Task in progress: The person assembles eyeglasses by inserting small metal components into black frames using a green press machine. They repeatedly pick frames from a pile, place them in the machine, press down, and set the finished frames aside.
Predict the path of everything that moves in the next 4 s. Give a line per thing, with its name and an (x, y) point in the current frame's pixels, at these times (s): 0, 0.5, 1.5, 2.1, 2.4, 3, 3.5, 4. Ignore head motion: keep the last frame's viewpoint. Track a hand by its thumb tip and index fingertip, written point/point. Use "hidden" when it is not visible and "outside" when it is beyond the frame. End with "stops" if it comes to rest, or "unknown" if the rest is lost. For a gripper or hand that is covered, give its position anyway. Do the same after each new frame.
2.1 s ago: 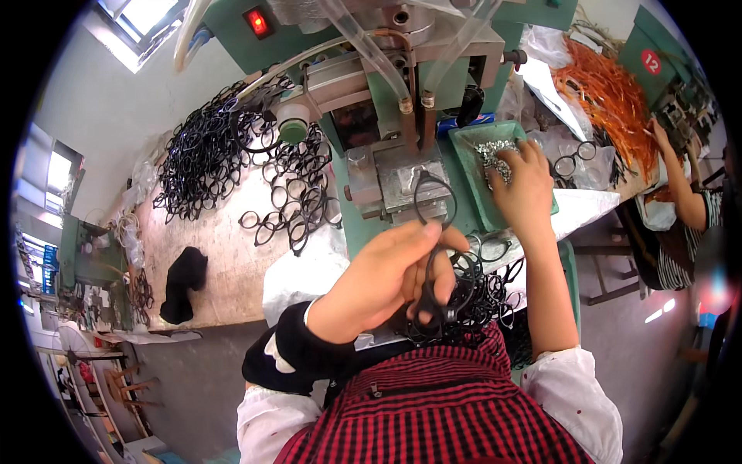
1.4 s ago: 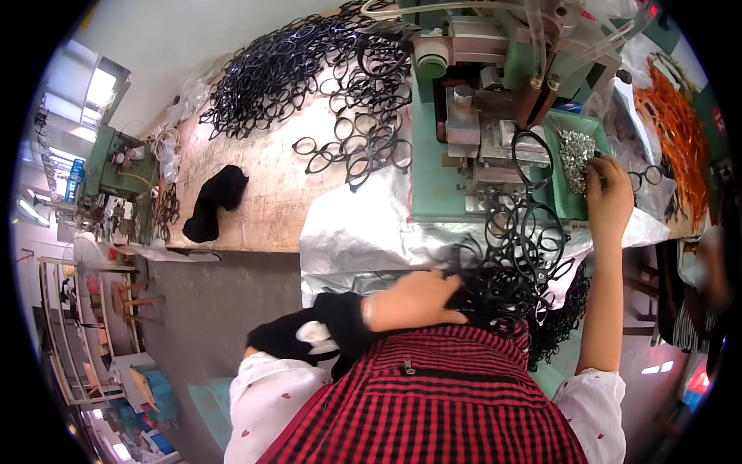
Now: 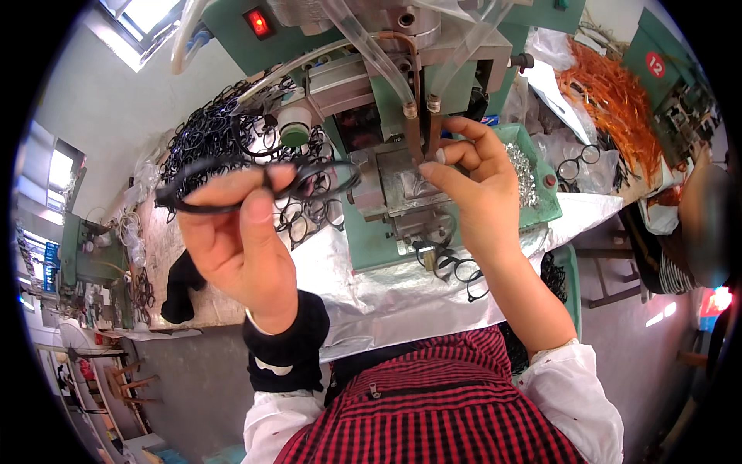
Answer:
black eyeglass frame: (264, 181) (444, 236) (439, 239) (439, 239) (439, 239) hidden hidden hidden
black eyeglass frame: hidden hidden (307, 220) (304, 215) (263, 206) (446, 238) stops
black eyeglass frame: hidden hidden hidden hidden hidden hidden (277, 224) (289, 202)
left hand: (253, 189)/(247, 174) (440, 255)/(441, 254) (297, 224)/(304, 209) (298, 216)/(293, 216) (246, 217)/(236, 204) (434, 255)/(441, 257) (351, 310)/(353, 305) (307, 192)/(299, 198)
right hand: (430, 169)/(443, 129) (536, 181)/(545, 157) (516, 174)/(515, 166) (435, 166)/(444, 134) (436, 168)/(446, 132) (535, 186)/(545, 160) (509, 179)/(510, 173) (514, 179)/(515, 171)

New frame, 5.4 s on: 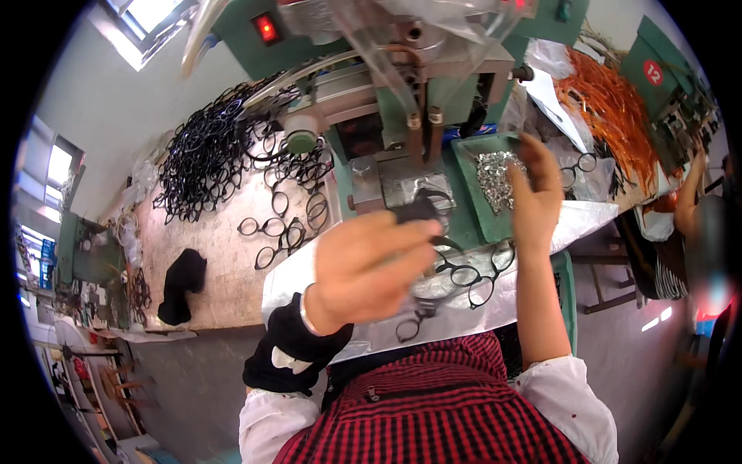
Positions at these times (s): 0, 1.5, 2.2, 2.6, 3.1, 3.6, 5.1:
black eyeglass frame: (436, 232) (442, 259) (442, 259) hidden hidden hidden hidden
black eyeglass frame: (262, 226) (265, 212) (243, 161) (438, 252) (444, 244) stops
black eyeglass frame: hidden hidden hidden (249, 250) (249, 250) (251, 251) (294, 212)
left hand: (410, 252)/(422, 249) (268, 220)/(263, 221) (275, 172)/(275, 140) (431, 242)/(448, 253) (364, 264)/(369, 257) (251, 275)/(251, 264) (290, 212)/(282, 194)
right hand: (506, 175)/(516, 144) (531, 216)/(534, 207) (430, 175)/(441, 138) (516, 175)/(523, 148) (501, 181)/(507, 176) (490, 170)/(495, 166) (432, 178)/(443, 145)

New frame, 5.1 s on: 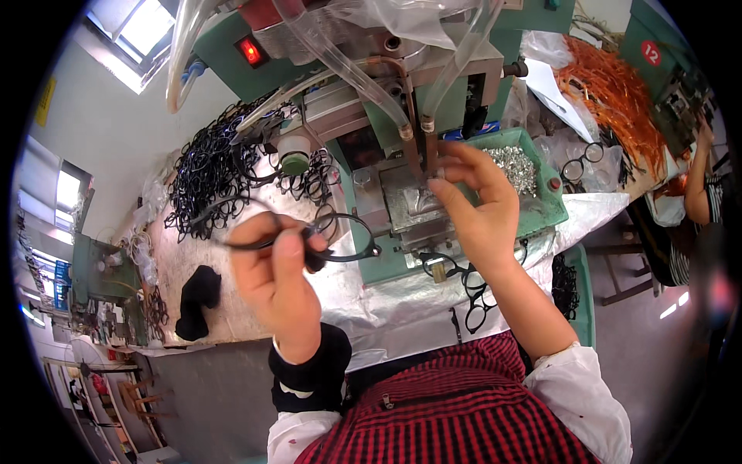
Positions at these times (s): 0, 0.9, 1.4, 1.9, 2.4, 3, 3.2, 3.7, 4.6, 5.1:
black eyeglass frame: (296, 232) (446, 251) (449, 255) (449, 255) (449, 255) (449, 255) hidden hidden hidden hidden
bunch of black eyeglass frames: hidden (289, 182) (289, 182) (301, 176) (292, 231) (265, 243) stops
black eyeglass frame: hidden hidden hidden hidden (267, 206) (263, 150) (310, 225) (458, 245) (450, 251) (450, 251)
left hand: (293, 231)/(285, 214) (442, 229)/(463, 251) (260, 253)/(267, 243) (303, 151)/(304, 147) (273, 207)/(277, 204) (244, 161)/(242, 141) (336, 224)/(322, 209) (448, 270)/(456, 264) (291, 204)/(293, 193) (304, 221)/(312, 219)
right hand: (436, 185)/(445, 150) (526, 203)/(536, 183) (513, 176)/(515, 169) (508, 174)/(507, 166) (472, 187)/(470, 172) (431, 187)/(444, 139) (458, 211)/(456, 146) (522, 205)/(523, 190) (544, 203)/(545, 193) (442, 181)/(451, 150)

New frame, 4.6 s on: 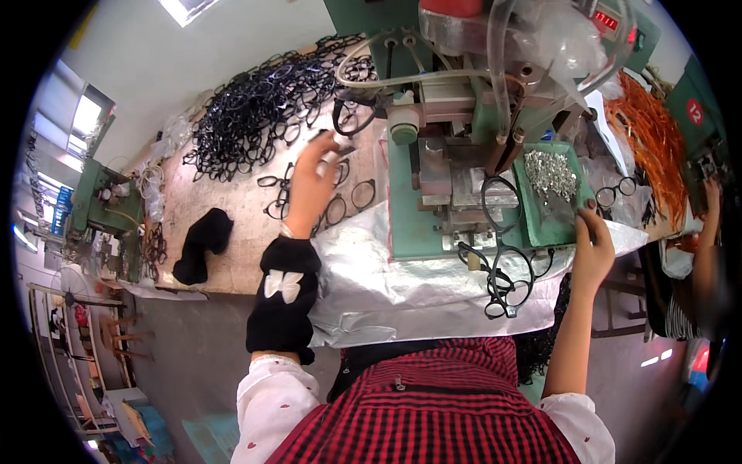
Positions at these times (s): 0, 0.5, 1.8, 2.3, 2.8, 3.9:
black eyeglass frame: hidden (349, 195) (501, 240) (504, 239) (504, 239) hidden
black eyeglass frame: hidden hidden hidden hidden (331, 176) (391, 100)
left hand: (333, 160)/(337, 149) (346, 179)/(353, 179) (496, 248)/(512, 253) (445, 284)/(454, 271) (353, 180)/(342, 181) (370, 131)/(356, 105)
right hand: (580, 221)/(582, 212) (508, 172)/(521, 145) (579, 192)/(590, 172) (556, 208)/(559, 206) (556, 201)/(558, 190) (508, 171)/(520, 135)

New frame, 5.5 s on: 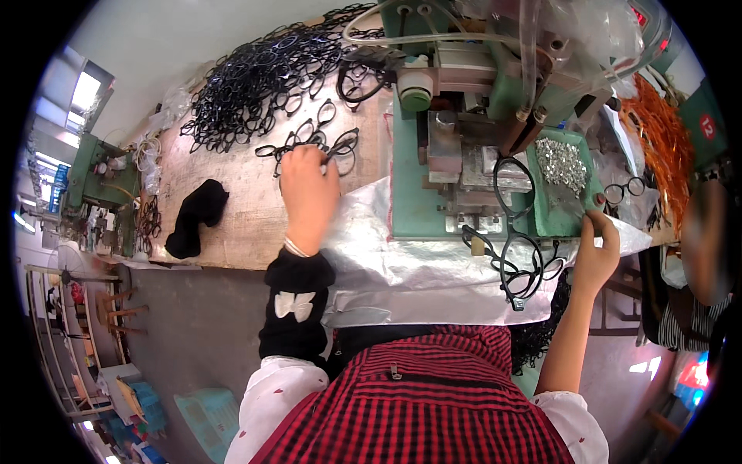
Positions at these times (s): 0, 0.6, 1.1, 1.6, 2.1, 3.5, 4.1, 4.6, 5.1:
black eyeglass frame: (319, 157) (319, 190) (392, 193) (505, 224) (507, 223) (507, 223) hidden hidden hidden
black eyeglass frame: hidden hidden hidden hidden hidden (324, 65) (366, 148) (343, 86) (328, 55)
left hand: (333, 163)/(326, 160) (319, 169)/(320, 168) (465, 192)/(462, 159) (493, 251)/(513, 247) (324, 152)/(341, 132) (247, 47)/(353, 75) (305, 103)/(406, 145) (352, 63)/(395, 101) (349, 9)/(390, 66)
right hand: (586, 219)/(590, 212) (515, 153)/(532, 122) (529, 169)/(545, 117) (558, 169)/(565, 162) (566, 164)/(567, 160) (505, 155)/(525, 118) (520, 158)/(526, 112) (554, 171)/(560, 167) (574, 176)/(575, 173)

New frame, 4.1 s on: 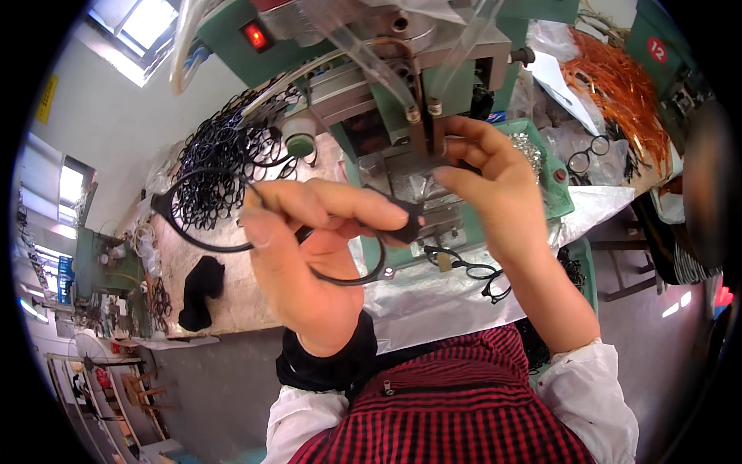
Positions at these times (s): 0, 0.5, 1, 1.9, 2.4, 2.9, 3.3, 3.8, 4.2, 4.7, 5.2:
black eyeglass frame: (278, 226) (252, 187) (233, 170) (388, 274) (460, 239) (453, 239) (453, 239) (453, 239) (453, 239) (453, 239) hidden
black eyeglass frame: hidden hidden hidden hidden hidden hidden hidden (278, 211) (297, 230) (431, 270) (462, 234)
left hand: (229, 209)/(309, 213) (243, 178)/(300, 176) (225, 145)/(286, 153) (320, 210)/(390, 229) (451, 203)/(480, 237) outside (307, 431)/(361, 403) (284, 212)/(285, 207) (294, 212)/(307, 215) (415, 230)/(450, 249) (448, 221)/(476, 241)
right hand: (444, 174)/(444, 127) (508, 164)/(512, 158) (527, 163)/(529, 159) (455, 203)/(464, 147) (544, 172)/(541, 163) (523, 185)/(525, 180) (509, 172)/(509, 164) (523, 196)/(523, 186) (449, 172)/(460, 138) (478, 173)/(477, 130) (521, 183)/(529, 170)

